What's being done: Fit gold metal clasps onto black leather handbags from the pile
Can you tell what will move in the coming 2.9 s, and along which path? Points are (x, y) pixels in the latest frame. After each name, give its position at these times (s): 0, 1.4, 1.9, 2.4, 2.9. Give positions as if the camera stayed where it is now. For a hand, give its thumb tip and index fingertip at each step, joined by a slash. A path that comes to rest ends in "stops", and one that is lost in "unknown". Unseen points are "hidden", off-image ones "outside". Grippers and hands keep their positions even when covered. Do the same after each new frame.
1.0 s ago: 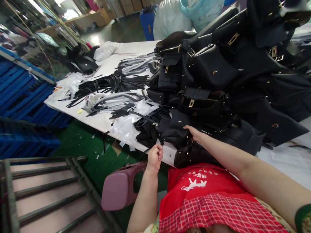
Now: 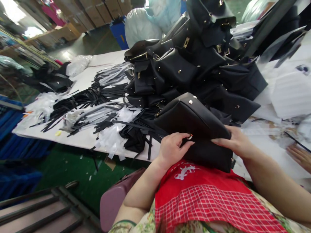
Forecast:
black leather handbag with gold clasp: (197, 129) (206, 128) (200, 128) stops
left hand: (192, 142)/(189, 137) (226, 157)/(222, 152) (219, 160)/(214, 159) (208, 156)/(205, 152) (215, 165)/(211, 164)
right hand: (212, 140)/(209, 134) (214, 131)/(216, 131) (207, 132)/(210, 133) (207, 134)/(209, 132) (208, 135)/(210, 133)

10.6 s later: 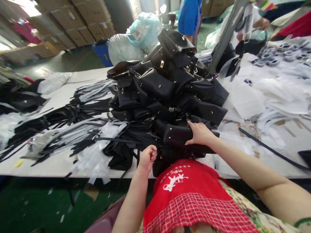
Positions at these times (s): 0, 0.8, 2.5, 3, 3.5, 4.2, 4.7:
black leather handbag with gold clasp: (185, 136) (191, 140) (205, 116) (210, 120) (210, 118) (215, 123) (214, 128)
right hand: (185, 144)/(187, 121) (188, 151)/(186, 139) (231, 117)/(225, 116) (225, 121)/(221, 120) (224, 121)/(220, 121) (225, 124)/(222, 121) (228, 124)/(221, 124)

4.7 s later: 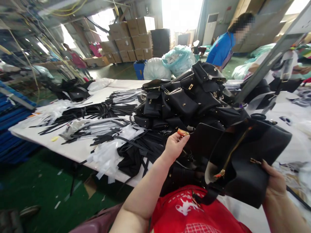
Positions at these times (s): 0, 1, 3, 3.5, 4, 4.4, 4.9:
black leather handbag with gold clasp: (243, 161) (218, 156) (222, 154) (218, 154) (219, 159) stops
left hand: (189, 135)/(190, 135) (203, 172)/(208, 166) (210, 181)/(208, 184) unknown
right hand: (259, 161)/(250, 159) (211, 177)/(213, 186) unknown

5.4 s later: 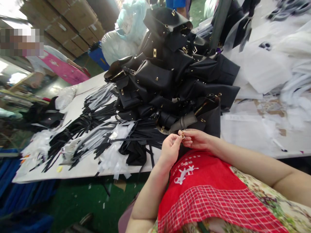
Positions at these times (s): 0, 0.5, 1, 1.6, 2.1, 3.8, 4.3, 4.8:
black leather handbag with gold clasp: (202, 122) (200, 129) (199, 122) (192, 130) (192, 124) hidden hidden (199, 118)
black leather handbag with gold clasp: hidden hidden hidden (167, 160) hidden hidden hidden (174, 155)
left hand: (183, 136)/(181, 142) (170, 139)/(169, 144) (168, 137)/(169, 141) (155, 151)/(155, 148) (140, 161)/(139, 163) (127, 148)/(132, 145) unknown
right hand: (183, 133)/(182, 136) (180, 134)/(184, 140) (181, 133)/(181, 137) (190, 115)/(192, 102) (199, 125)/(188, 116) unknown

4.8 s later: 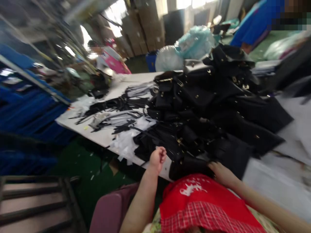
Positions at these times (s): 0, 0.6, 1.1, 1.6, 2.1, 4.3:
black leather handbag with gold clasp: (190, 168) (220, 164) (226, 173) (235, 179) (232, 176) (234, 177)
left hand: (165, 152)/(165, 153) (166, 156)/(166, 156) (187, 158)/(190, 159) (208, 173)/(209, 167) (204, 172)/(203, 172) (189, 151)/(191, 154)
right hand: (206, 172)/(205, 166) (228, 153)/(229, 150) (245, 168)/(238, 160) (248, 177)/(235, 162) (240, 173)/(229, 162) (278, 167)/(262, 178)

